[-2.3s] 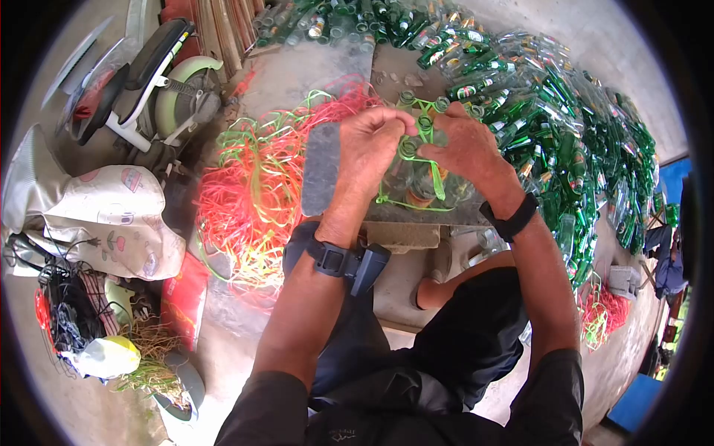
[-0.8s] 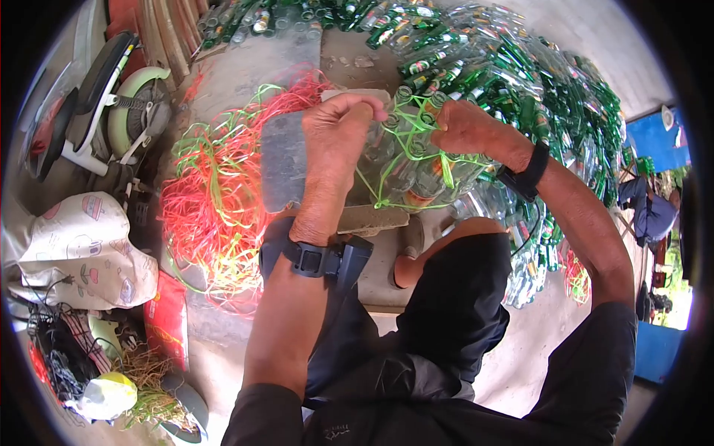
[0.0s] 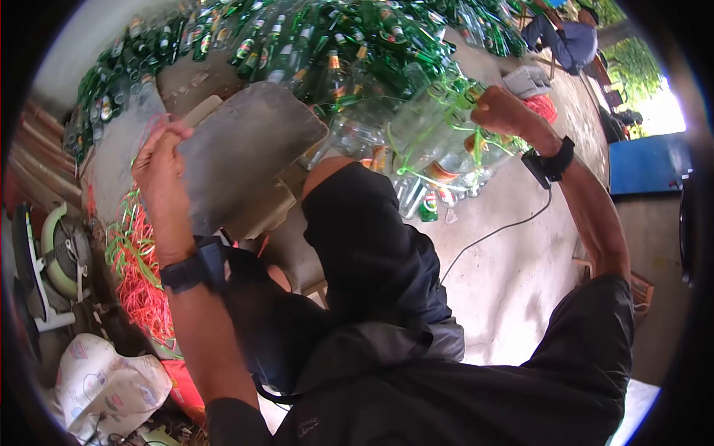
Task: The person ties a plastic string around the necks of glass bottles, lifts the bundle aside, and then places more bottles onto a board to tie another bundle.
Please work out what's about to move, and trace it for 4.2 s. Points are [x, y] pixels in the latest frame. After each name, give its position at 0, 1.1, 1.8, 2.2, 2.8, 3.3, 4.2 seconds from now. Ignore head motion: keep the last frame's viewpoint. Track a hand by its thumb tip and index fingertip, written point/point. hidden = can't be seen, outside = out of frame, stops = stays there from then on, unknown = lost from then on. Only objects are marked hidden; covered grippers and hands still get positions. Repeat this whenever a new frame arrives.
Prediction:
bundle of clear bottles tied with green string: [437, 136] [517, 237] [508, 237] [503, 237] [496, 232] stops
left hand: [174, 135]/[177, 124] [137, 155]/[138, 146] [152, 168]/[156, 158] [177, 186]/[182, 178] [505, 281]/[524, 270] [537, 309]/[545, 290] [510, 313]/[525, 263]
right hand: [478, 111]/[490, 114] [529, 236]/[530, 241] [518, 240]/[518, 246] [514, 238]/[517, 246] [505, 215]/[509, 216] [470, 156]/[474, 162] [465, 139]/[459, 147]

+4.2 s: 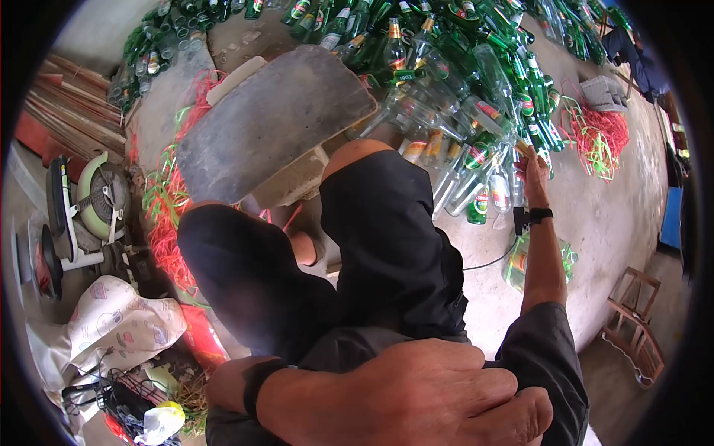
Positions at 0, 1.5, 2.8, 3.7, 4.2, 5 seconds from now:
clear bottle with gold neck foil: [495, 123] [266, 61] [215, 108] [202, 104] stops
left hand: [462, 441]/[519, 390] [233, 82]/[217, 49] [202, 88]/[195, 93] [190, 87]/[186, 97] [193, 90]/[185, 98] [194, 110]/[177, 103]
right hand: [531, 145]/[523, 152] [241, 26]/[266, 12] [265, 55]/[271, 50] [271, 47]/[275, 36] [375, 3]/outside [513, 124]/[524, 123]

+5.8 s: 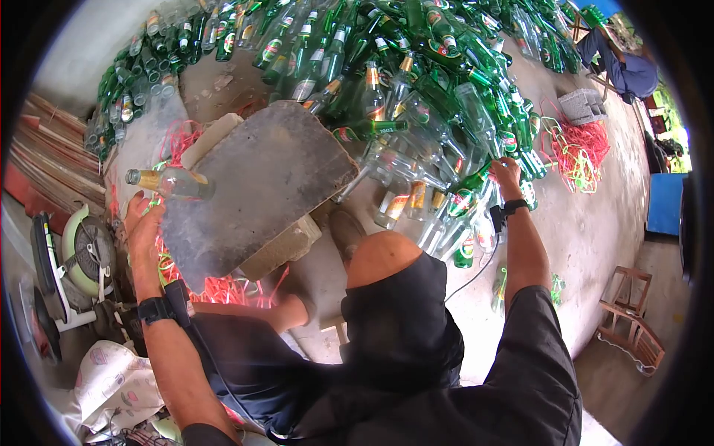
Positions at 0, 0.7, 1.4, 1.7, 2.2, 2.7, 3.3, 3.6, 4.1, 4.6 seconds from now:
clear unlabelled glass bottle: [476, 117] [480, 118] [482, 112] [470, 103] [290, 131] [200, 163] [195, 171] [193, 175] [196, 172] [195, 163]
left hand: [160, 206]/[143, 191] [160, 205]/[146, 192] [160, 205]/[149, 194] [160, 197]/[155, 195] [161, 192]/[145, 184] [159, 196]/[144, 183] [161, 193]/[149, 182] [161, 194]/[149, 181] [160, 195]/[152, 178] [161, 193]/[151, 176]
right hand: [491, 160]/[497, 158] [504, 150]/[501, 152] [515, 136]/[508, 143] [526, 130]/[519, 135] [318, 76]/[335, 80] [174, 146]/[187, 127] [165, 162]/[167, 142] [160, 164]/[159, 148] [161, 161]/[148, 141] [231, 144]/[224, 129]

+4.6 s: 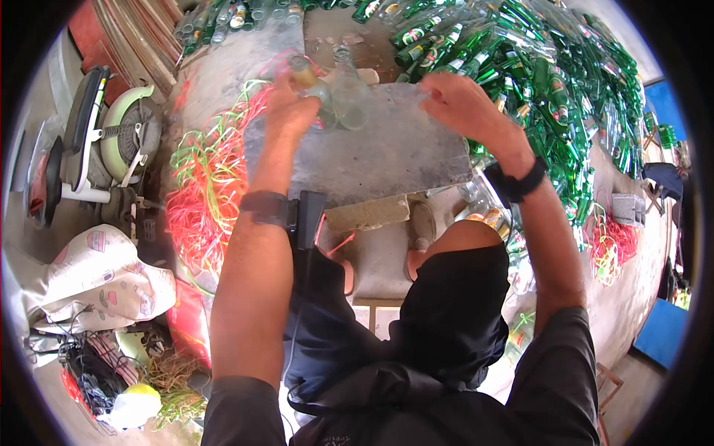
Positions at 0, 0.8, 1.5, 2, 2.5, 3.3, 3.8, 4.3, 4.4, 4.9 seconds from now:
left hand: [313, 96]/[304, 75] [315, 102]/[298, 86] [307, 97]/[281, 81] [320, 84]/[300, 70] [318, 77]/[302, 74] [318, 80]/[305, 78] [300, 86]/[272, 75] [304, 78]/[281, 76] [312, 76]/[290, 74] [326, 66]/[305, 66]
right hand: [429, 97]/[425, 81] [570, 370]/[570, 363] [545, 66]/[543, 54] [339, 72]/[353, 42] [334, 64]/[346, 46] [343, 77]/[357, 56] [516, 122]/[515, 125] [514, 215]/[518, 206] [512, 218]/[515, 207] [506, 221]/[509, 209]

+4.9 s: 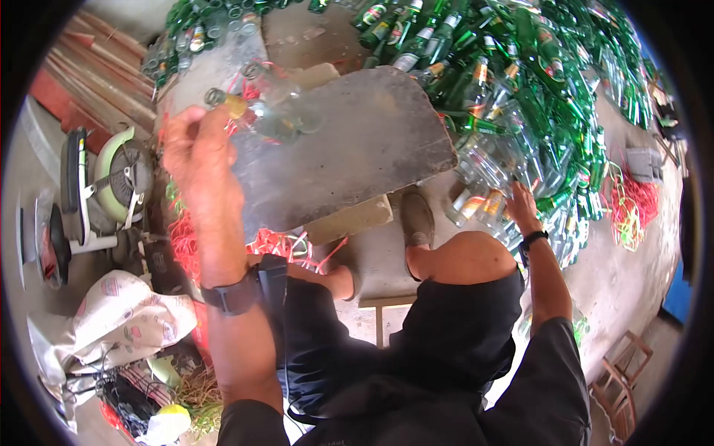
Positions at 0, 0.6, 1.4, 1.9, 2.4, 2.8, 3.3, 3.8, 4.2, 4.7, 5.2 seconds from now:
clear unlabelled glass bottle: [486, 167] [498, 179] [487, 141] [339, 93] [318, 95] [310, 97] [313, 94] [317, 80] stops
left hand: [224, 104]/[205, 112] [228, 108]/[213, 113] [213, 123]/[205, 122] [213, 116]/[207, 113] [206, 112]/[202, 112] [213, 108]/[206, 107] [215, 106]/[208, 107] [220, 99]/[207, 106] [237, 94]/[225, 103] [252, 91]/[240, 96] [259, 87]/[250, 89]
right hand: [510, 200]/[513, 186] [522, 208]/[528, 198] [556, 147]/[566, 146] [356, 54]/[378, 32] [317, 63]/[333, 37] [303, 66]/[324, 44] [302, 66]/[317, 47] [418, 47]/[422, 45] [497, 80]/[504, 81] [472, 66]/[487, 63] [478, 65]/[487, 74]

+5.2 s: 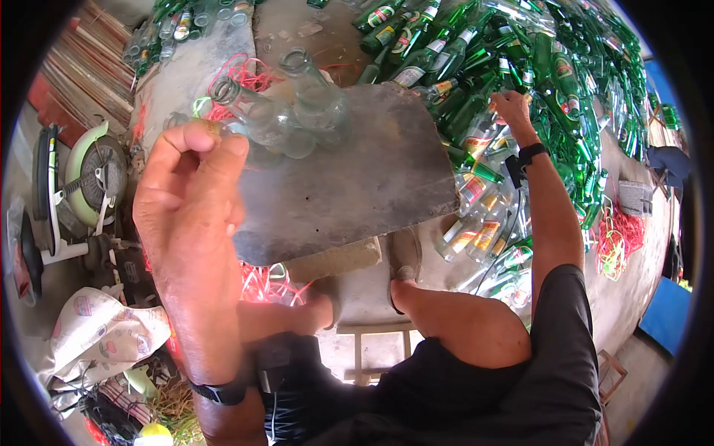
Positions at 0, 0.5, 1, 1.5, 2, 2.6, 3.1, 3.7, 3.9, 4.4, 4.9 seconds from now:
clear bottle with orange label and gold neck: [482, 132] [493, 139] [497, 148] [534, 173] [436, 324] [210, 246] [226, 216] [242, 199] [243, 192] stops
left hand: [229, 138]/[216, 139] [237, 147]/[221, 147] [234, 148]/[215, 150] [213, 155]/[190, 157] [121, 178]/[110, 190] [96, 189]/[92, 196] [96, 190]/[91, 193] [109, 179]/[98, 193] [113, 178]/[107, 179] [131, 165]/[116, 171] [154, 146]/[142, 152]
right hand: [492, 92]/[499, 102] [505, 112]/[511, 119] [512, 123]/[518, 123] [557, 142]/[560, 136] [514, 207]/[523, 173] [198, 225]/[180, 192] [204, 211]/[188, 173] [217, 197]/[210, 161] [316, 165]/[315, 142] [495, 198]/[496, 191] [475, 183]/[474, 174]

